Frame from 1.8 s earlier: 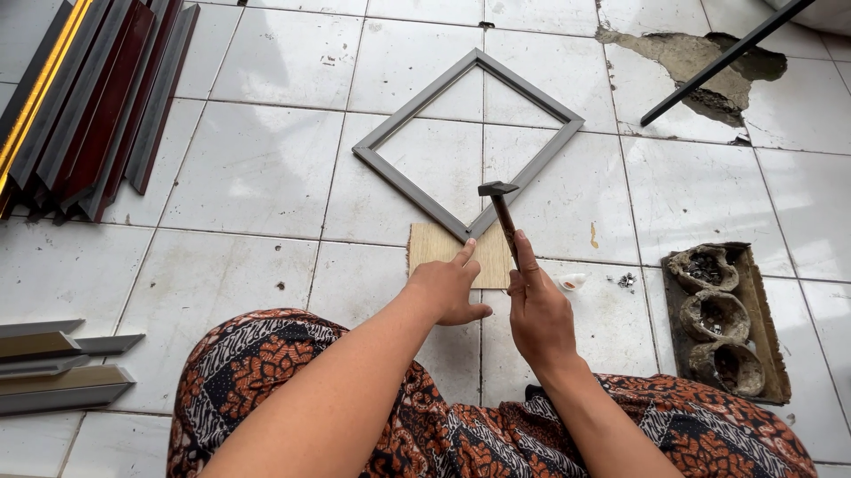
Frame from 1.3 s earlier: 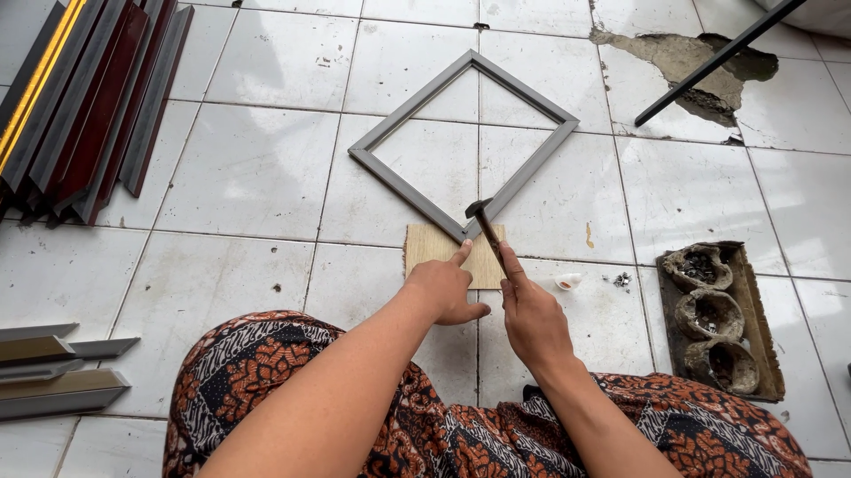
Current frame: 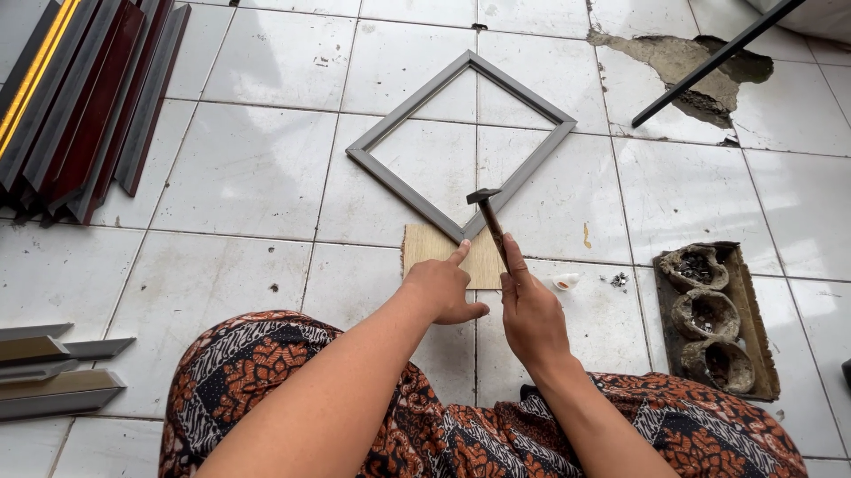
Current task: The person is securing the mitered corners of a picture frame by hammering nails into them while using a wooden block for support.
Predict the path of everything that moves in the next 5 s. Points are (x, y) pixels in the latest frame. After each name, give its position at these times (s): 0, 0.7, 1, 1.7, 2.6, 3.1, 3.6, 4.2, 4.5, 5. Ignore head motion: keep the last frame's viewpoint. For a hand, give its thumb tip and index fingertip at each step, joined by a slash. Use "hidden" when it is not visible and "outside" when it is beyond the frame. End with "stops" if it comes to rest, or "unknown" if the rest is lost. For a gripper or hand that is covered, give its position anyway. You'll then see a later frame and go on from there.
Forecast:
wooden-handled hammer: (497, 236) (503, 233) (492, 260) (525, 284) stops
left hand: (481, 307)/(461, 286) (481, 307)/(460, 286) (480, 307)/(460, 287) (476, 302)/(457, 289) (478, 298)/(465, 292) (475, 310)/(463, 291) (477, 318)/(460, 290) stops
right hand: (508, 277)/(506, 237) (509, 277)/(510, 236) (500, 292)/(500, 257) (574, 284)/(570, 281) (625, 296)/(626, 295) (586, 212)/(587, 211) (478, 234)/(471, 224) (470, 238)/(470, 205) (469, 240)/(471, 206) (461, 238)/(460, 235)

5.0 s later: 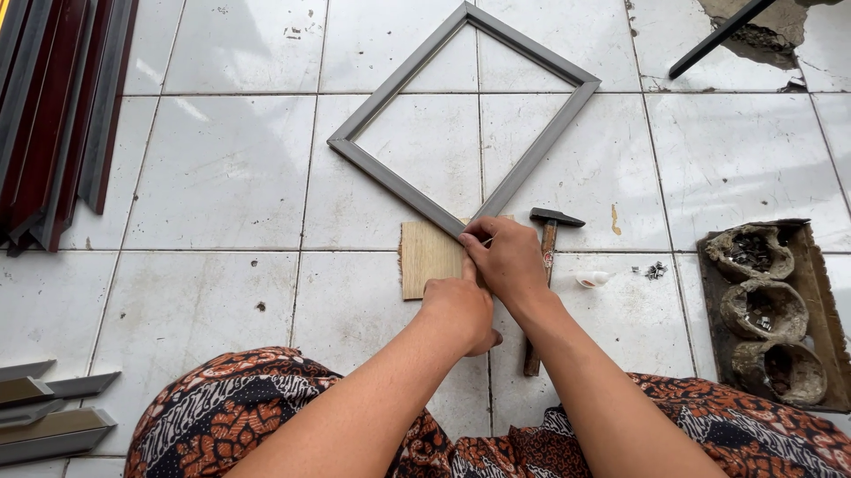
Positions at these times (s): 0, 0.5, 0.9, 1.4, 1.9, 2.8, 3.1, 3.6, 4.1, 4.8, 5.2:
wooden-handled hammer: (545, 275) (545, 275) (545, 275) (545, 275) (545, 275) (545, 275) (545, 275) (545, 275) (546, 290) (535, 276) (518, 280)
left hand: (490, 337)/(470, 299) (493, 335)/(472, 295) (494, 336)/(473, 296) (493, 335)/(472, 296) (494, 337)/(472, 296) (493, 337)/(472, 297) (492, 337)/(470, 296) (480, 323)/(470, 287) (475, 330)/(474, 271) (471, 336)/(467, 294) (468, 337)/(470, 291)
right hand: (466, 239)/(464, 235) (470, 232)/(466, 227) (474, 233)/(466, 226) (472, 238)/(470, 233) (469, 242)/(467, 236) (472, 239)/(468, 233) (478, 235)/(474, 223) (514, 280)/(508, 269) (536, 340)/(569, 291) (541, 332)/(540, 302) (522, 332)/(525, 298)

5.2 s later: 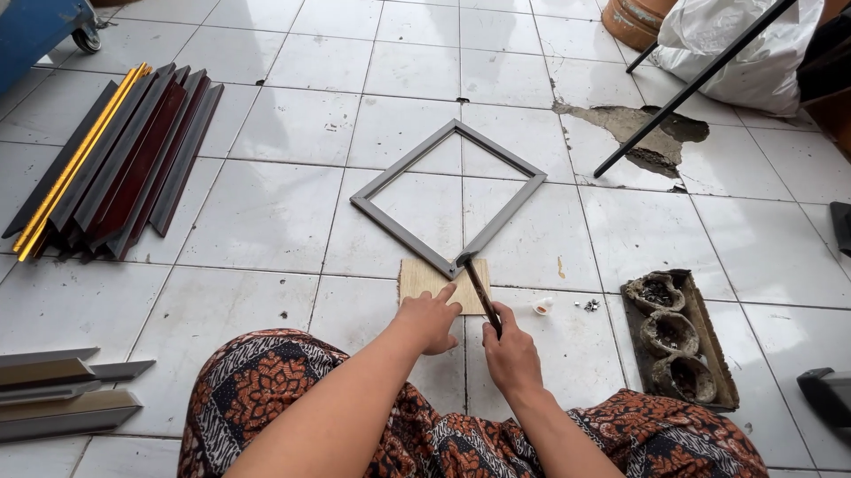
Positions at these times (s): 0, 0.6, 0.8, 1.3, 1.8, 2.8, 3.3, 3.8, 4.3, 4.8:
wooden-handled hammer: (487, 303) (480, 304) (480, 303) (476, 301) (477, 285) (470, 300) (467, 301) (467, 300) (466, 298) (507, 311)
right hand: (489, 328)/(492, 307) (484, 328)/(486, 296) (483, 328)/(486, 295) (481, 328)/(479, 292) (480, 320)/(479, 279) (479, 327)/(471, 293) (474, 328)/(467, 295) (472, 327)/(467, 293) (473, 324)/(468, 292) (497, 324)/(517, 304)

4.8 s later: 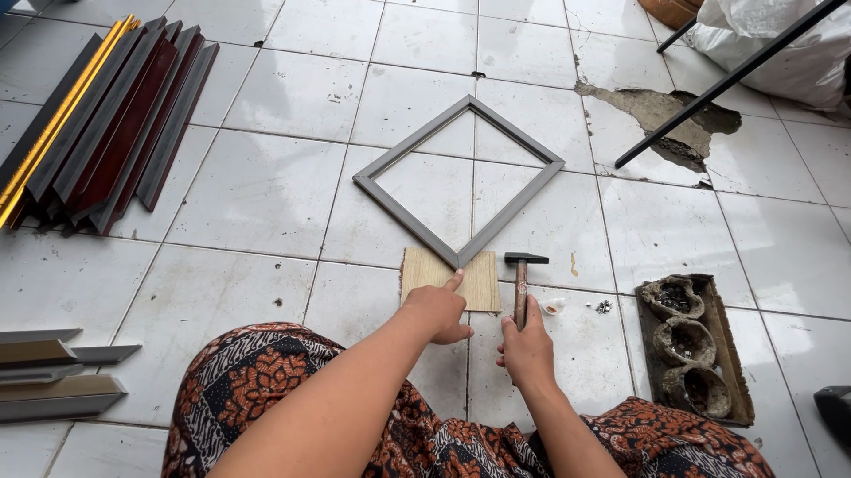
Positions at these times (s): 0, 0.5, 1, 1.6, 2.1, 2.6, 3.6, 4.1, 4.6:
gray picture frame: (460, 177) (463, 175) (475, 170) (495, 170) (495, 162) (494, 167) (501, 160) (450, 178) (435, 180)
left hand: (466, 331)/(454, 315) (447, 277)/(451, 250) (454, 275)/(458, 254) (497, 270)/(503, 242) (455, 203)/(429, 227) (429, 187)/(448, 213) (514, 205)/(509, 210) (455, 215)/(450, 218) (422, 220)/(398, 229)
right hand: (510, 321)/(531, 300) (509, 297)/(514, 289) (485, 276)/(472, 277) (493, 250)/(488, 263) (504, 246)/(495, 254) (498, 239)/(495, 234) (546, 233)/(532, 219) (516, 240)/(497, 240) (502, 251)/(482, 260)

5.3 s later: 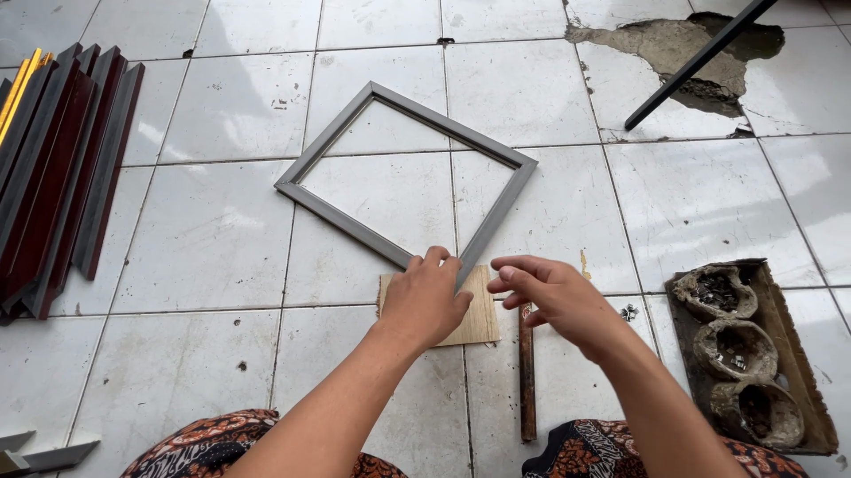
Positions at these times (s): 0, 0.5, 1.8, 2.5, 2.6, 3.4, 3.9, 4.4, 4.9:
small metal nail: hidden hidden hidden (465, 264) (458, 263) (438, 277) (441, 286) hidden hidden
left hand: (461, 296)/(454, 268) (468, 328)/(458, 290) (463, 335)/(456, 292) (461, 342)/(449, 300) (459, 344)/(451, 300) (436, 364)/(448, 303) (435, 362)/(446, 302) (434, 368)/(444, 322) (444, 374)/(447, 304)
right hand: (500, 271)/(494, 268) (672, 336)/(656, 324) (655, 299)/(666, 300) (469, 272)/(465, 260) (461, 274)/(458, 260) (452, 283)/(435, 271) (450, 286)/(444, 252) (441, 290)/(440, 285) (456, 280)/(458, 281)

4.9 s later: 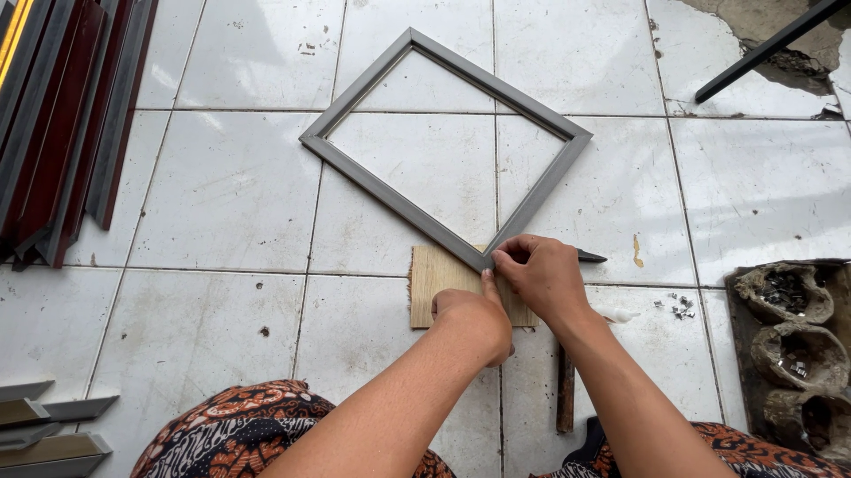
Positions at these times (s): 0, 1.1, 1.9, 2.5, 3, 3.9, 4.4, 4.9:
left hand: (480, 352)/(484, 278) (476, 352)/(485, 278) (463, 354)/(482, 280) (474, 357)/(488, 281) stops
right hand: (500, 254)/(500, 255) (493, 255)/(485, 241) (487, 248)/(484, 247) (503, 248)/(505, 249) (493, 263)/(490, 254) (485, 262)/(481, 255) (490, 257)/(485, 253) (496, 259)/(493, 254)

